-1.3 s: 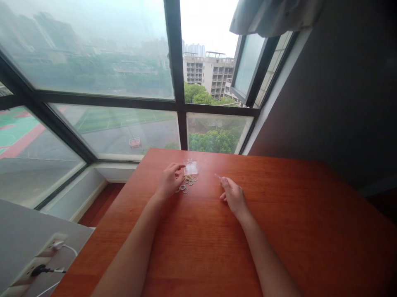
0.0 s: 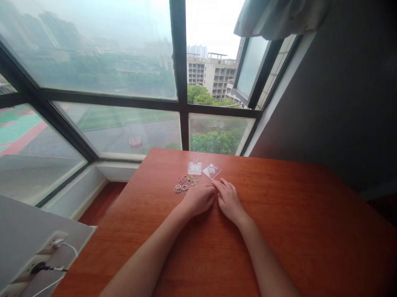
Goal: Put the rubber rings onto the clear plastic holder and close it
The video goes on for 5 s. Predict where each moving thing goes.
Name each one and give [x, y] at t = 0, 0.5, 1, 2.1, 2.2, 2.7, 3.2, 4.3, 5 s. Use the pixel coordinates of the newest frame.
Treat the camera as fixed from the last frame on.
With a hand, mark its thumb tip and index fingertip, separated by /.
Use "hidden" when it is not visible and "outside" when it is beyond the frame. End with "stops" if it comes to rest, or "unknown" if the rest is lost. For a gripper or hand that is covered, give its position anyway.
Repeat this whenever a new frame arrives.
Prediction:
right hand: [221, 195]/[212, 182] [220, 193]/[212, 193] stops

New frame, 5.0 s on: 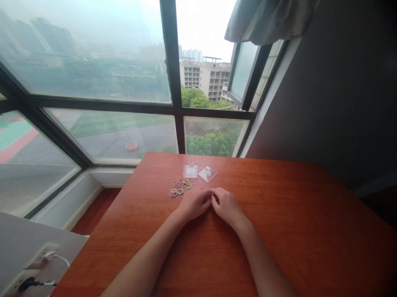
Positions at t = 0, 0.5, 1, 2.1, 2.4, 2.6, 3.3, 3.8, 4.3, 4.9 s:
bunch of colored rubber rings: [181, 187] [181, 187] [181, 187] [181, 187] [181, 187] [181, 187] [181, 187] [185, 187] [191, 192] [200, 198]
left hand: [209, 199]/[211, 199] [209, 199]/[211, 199] [210, 199]/[212, 199] [210, 199]/[212, 199] [210, 199]/[212, 199] [210, 199]/[212, 199] [210, 199]/[212, 199] [180, 179]/[178, 182] [208, 194]/[207, 197] [194, 189]/[196, 185]
right hand: [214, 197]/[209, 196] [214, 196]/[209, 196] [214, 196]/[209, 196] [214, 196]/[209, 196] [214, 196]/[209, 196] [214, 196]/[209, 196] [213, 195]/[208, 195] [208, 192]/[210, 178] [211, 191]/[210, 182] [212, 194]/[208, 185]

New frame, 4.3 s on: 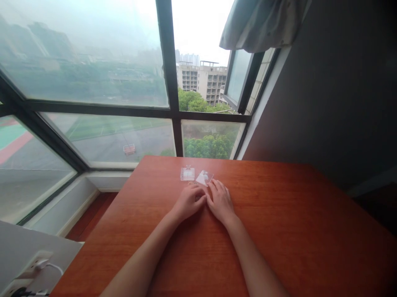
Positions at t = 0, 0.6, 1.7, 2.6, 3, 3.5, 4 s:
clear plastic holder: [187, 173] [187, 173] [187, 173] [195, 178] [200, 187] stops
clear plastic lid: [204, 177] [204, 177] [204, 177] [211, 183] [214, 188] stops
bunch of colored rubber rings: [188, 194] [197, 201] [203, 207] [205, 212] stops
left hand: [204, 196]/[204, 200] [191, 192]/[193, 188] [193, 195]/[197, 194] [193, 188]/[195, 182] [198, 196]/[201, 197] [197, 200]/[200, 201] [199, 198]/[200, 200]
right hand: [208, 193]/[207, 184] [208, 196]/[205, 188] [213, 201]/[211, 201] [217, 191]/[217, 190] [221, 195]/[220, 195] [223, 196]/[225, 188] [225, 192]/[223, 188]

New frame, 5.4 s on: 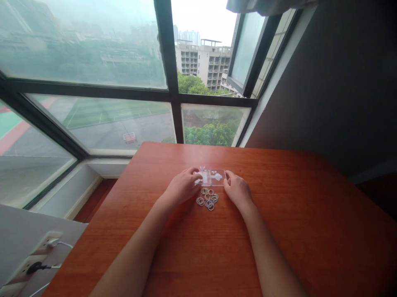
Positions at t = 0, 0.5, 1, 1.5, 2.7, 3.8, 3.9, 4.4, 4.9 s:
small rubber ring: hidden hidden hidden hidden hidden [210, 180] [210, 180] [204, 176] [196, 171]
left hand: [201, 184]/[202, 183] [193, 172]/[188, 180] [194, 174]/[189, 182] [194, 174]/[190, 182] [194, 174]/[190, 182] [208, 183]/[208, 185] [208, 184]/[208, 185] [202, 179]/[203, 180] [194, 173]/[194, 173]
right hand: [227, 180]/[225, 174] [222, 177]/[223, 183] [217, 189]/[219, 195] [213, 193]/[212, 192] [216, 195]/[216, 197] [214, 182]/[214, 183] [214, 182]/[214, 183] [215, 182]/[214, 182] [218, 188]/[216, 191]

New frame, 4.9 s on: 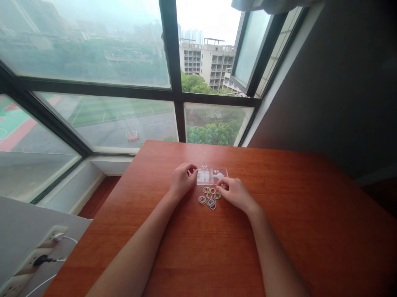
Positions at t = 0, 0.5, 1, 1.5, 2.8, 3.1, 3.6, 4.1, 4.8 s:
small rubber ring: hidden [217, 195] [215, 180] [202, 171] hidden hidden hidden hidden hidden
small rubber ring: hidden hidden hidden [218, 196] [216, 177] [217, 180] [203, 170] hidden hidden
left hand: [196, 171]/[197, 172] [198, 172]/[199, 173] [213, 181]/[212, 183] [201, 172]/[201, 174] [211, 179]/[212, 180] [214, 182]/[214, 184] [201, 172]/[201, 174] [198, 170]/[198, 170] [196, 169]/[198, 168]
right hand: [220, 188]/[218, 190] [219, 193]/[218, 196] [217, 181]/[219, 183] [220, 183]/[219, 184] [221, 181]/[220, 180] [220, 181]/[218, 180] [219, 181]/[217, 180] [218, 185]/[216, 185] [216, 203]/[214, 205]

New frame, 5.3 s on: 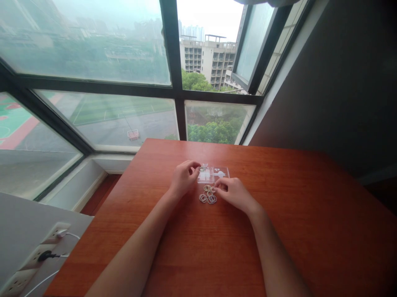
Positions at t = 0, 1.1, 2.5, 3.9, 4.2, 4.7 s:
small rubber ring: [213, 189] [213, 176] [202, 169] hidden hidden hidden
small rubber ring: hidden [214, 189] [213, 188] [204, 169] hidden hidden
left hand: [198, 169]/[201, 169] [208, 177]/[209, 179] [198, 170]/[201, 170] [201, 171]/[203, 174] [199, 167]/[199, 170] [199, 168]/[200, 167]
right hand: [217, 189]/[216, 191] [220, 180]/[217, 179] [216, 189]/[215, 191] [213, 192]/[211, 193] [213, 199]/[209, 199] [214, 199]/[210, 202]

